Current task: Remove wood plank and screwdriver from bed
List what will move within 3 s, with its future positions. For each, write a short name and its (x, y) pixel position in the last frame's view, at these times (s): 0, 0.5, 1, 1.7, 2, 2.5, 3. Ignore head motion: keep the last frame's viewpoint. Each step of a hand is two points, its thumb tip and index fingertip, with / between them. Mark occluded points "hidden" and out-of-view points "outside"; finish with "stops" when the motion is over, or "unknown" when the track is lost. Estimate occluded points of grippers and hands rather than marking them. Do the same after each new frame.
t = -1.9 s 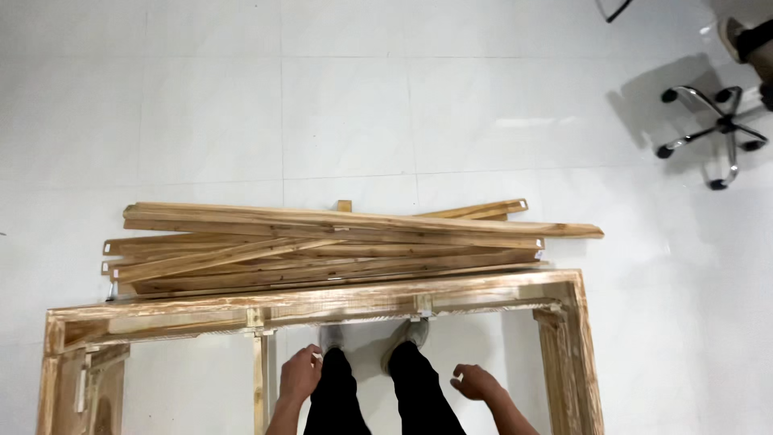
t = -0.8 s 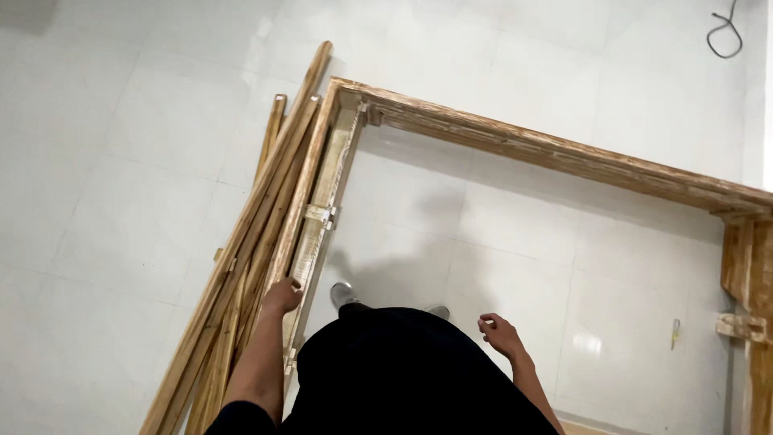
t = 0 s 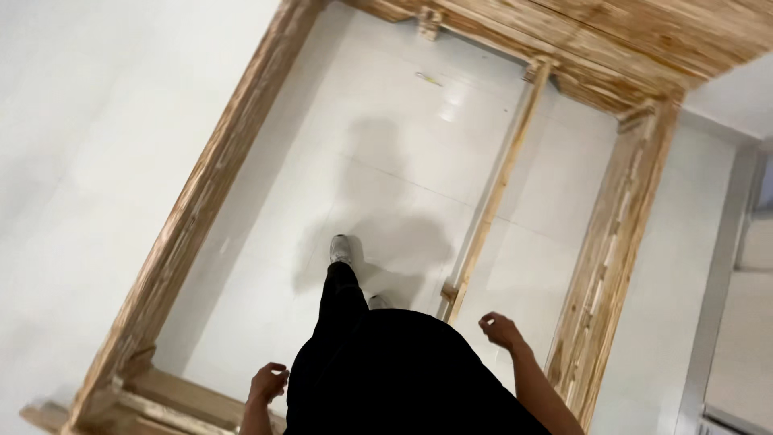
long wooden plank with short center leg: (463, 288) (463, 288) (463, 288) (463, 288) (463, 288) (463, 288) (497, 165)
left hand: (285, 371)/(285, 370) (318, 185)/(320, 186) (360, 146)/(356, 146) (530, 8)/(528, 12) (584, 0)/(575, 9) (552, 65)/(542, 77) (539, 79)/(545, 88)
right hand: (479, 320)/(481, 322) (467, 287)/(468, 291) (449, 304)/(450, 308) (582, 95)/(578, 106) (581, 80)/(573, 93) (561, 99)/(556, 106) (551, 89)/(537, 97)

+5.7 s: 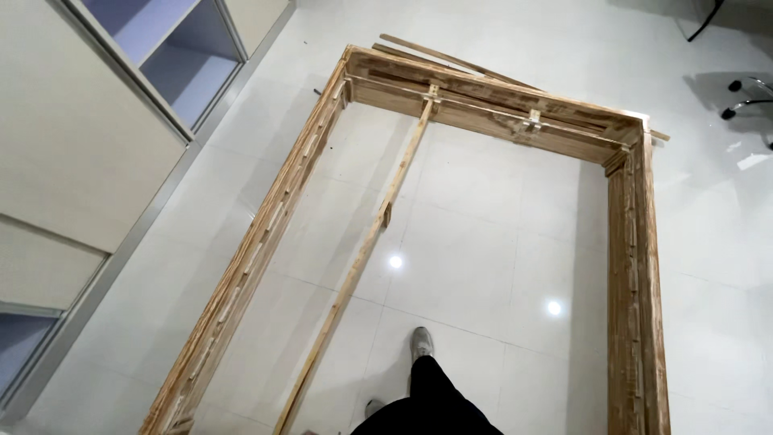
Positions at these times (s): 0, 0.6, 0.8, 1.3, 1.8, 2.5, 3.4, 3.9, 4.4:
long wooden plank with short center leg: (383, 214) (383, 214) (383, 214) (383, 214) (383, 214) (380, 206) (391, 172) (389, 176) (385, 177)
left hand: (314, 401)/(316, 405) (360, 322)/(359, 327) (382, 296)/(381, 300) (367, 295)/(372, 300) (400, 135)/(398, 139) (382, 219)/(375, 211) (390, 184)/(385, 180) (385, 201)/(379, 193) (386, 192)/(376, 187)
right hand: (486, 420)/(484, 416) (507, 317)/(506, 318) (520, 296)/(519, 299) (532, 325)/(533, 326) (468, 148)/(470, 150) (394, 196)/(382, 200) (401, 162)/(392, 170) (405, 131)/(402, 146) (396, 138)/(398, 147)

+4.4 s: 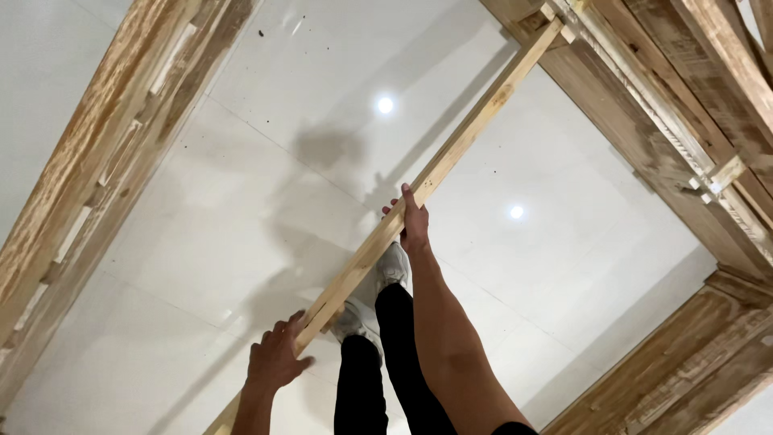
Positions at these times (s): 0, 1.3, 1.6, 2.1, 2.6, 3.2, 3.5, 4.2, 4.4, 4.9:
long wooden plank with short center leg: (329, 304) (413, 280) (404, 227) (408, 207) (385, 249) (385, 249) (385, 249) (425, 180) (425, 189) (433, 232)
left hand: (313, 361)/(302, 311) (441, 260)/(428, 243) (407, 238)/(397, 214) (413, 234)/(395, 198) (435, 210)/(409, 186) (456, 180)/(430, 179) (516, 85)/(484, 100) (530, 44)/(516, 64) (537, 54)/(533, 78) (481, 107)/(473, 115)
right hand: (405, 185)/(403, 191) (492, 129)/(477, 150) (443, 147)/(456, 150) (445, 145)/(459, 145) (480, 146)/(481, 155) (558, 209)/(541, 222) (655, 104)/(618, 127) (543, 60)/(512, 70) (532, 67)/(508, 81) (584, 104)/(555, 107)

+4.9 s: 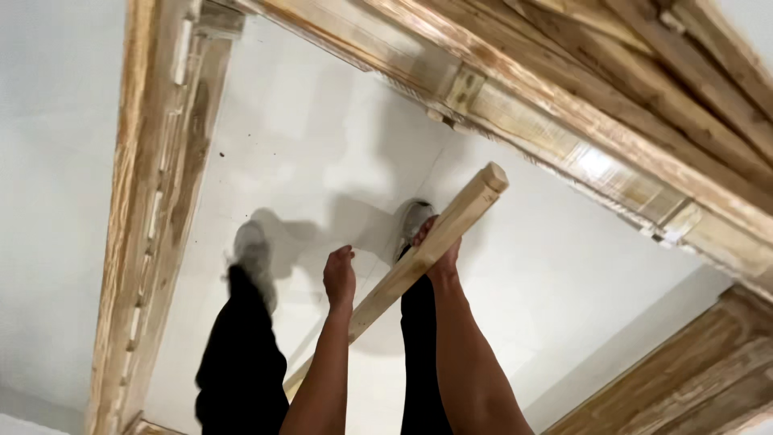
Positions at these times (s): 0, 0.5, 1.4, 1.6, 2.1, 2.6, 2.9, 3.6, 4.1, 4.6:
long wooden plank with short center leg: (377, 302) (312, 370) (316, 389) (338, 388) (345, 412) outside outside outside outside outside
left hand: (346, 254)/(352, 250) (336, 338)/(326, 325) (336, 386)/(325, 383) outside/(336, 434) outside outside outside outside outside outside
right hand: (456, 216)/(427, 226) (461, 223)/(438, 229) (305, 432)/(287, 398) (324, 422)/(315, 402) outside outside outside outside outside outside

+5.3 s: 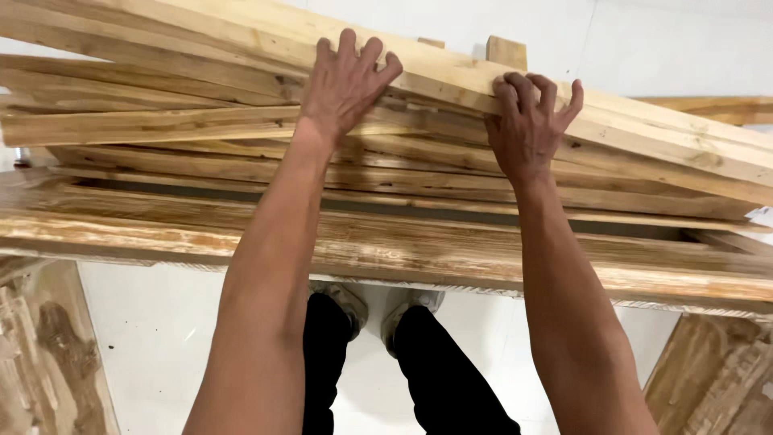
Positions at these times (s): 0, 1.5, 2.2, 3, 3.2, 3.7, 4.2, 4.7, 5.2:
long wooden plank with short center leg: (489, 87) (486, 71) stops
left hand: (353, 72)/(385, 58) outside outside outside outside outside outside outside outside
right hand: (504, 107)/(497, 85) outside outside outside outside outside outside outside outside

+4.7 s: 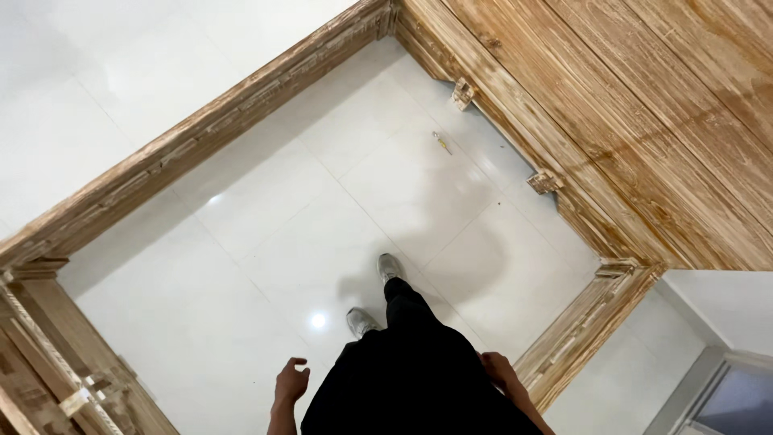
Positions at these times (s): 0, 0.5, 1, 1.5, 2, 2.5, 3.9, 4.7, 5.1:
yellow-handled screwdriver: (442, 143) (442, 143) (442, 143) (442, 143) (442, 143) (422, 146) (581, 185) (571, 189) (514, 168)
left hand: (304, 370)/(306, 365) (306, 309)/(305, 306) (358, 219)/(352, 219) (401, 128)/(397, 131) (438, 128)/(437, 129) (434, 134)/(432, 133) (594, 212)/(591, 213) (573, 221)/(577, 219) (519, 198)/(521, 201)
right hand: (473, 350)/(480, 370) (481, 295)/(476, 293) (507, 230)/(505, 231) (508, 170)/(507, 174) (448, 124)/(448, 127) (424, 146)/(423, 145) (581, 158)/(583, 165) (577, 171)/(590, 178) (522, 151)/(525, 159)

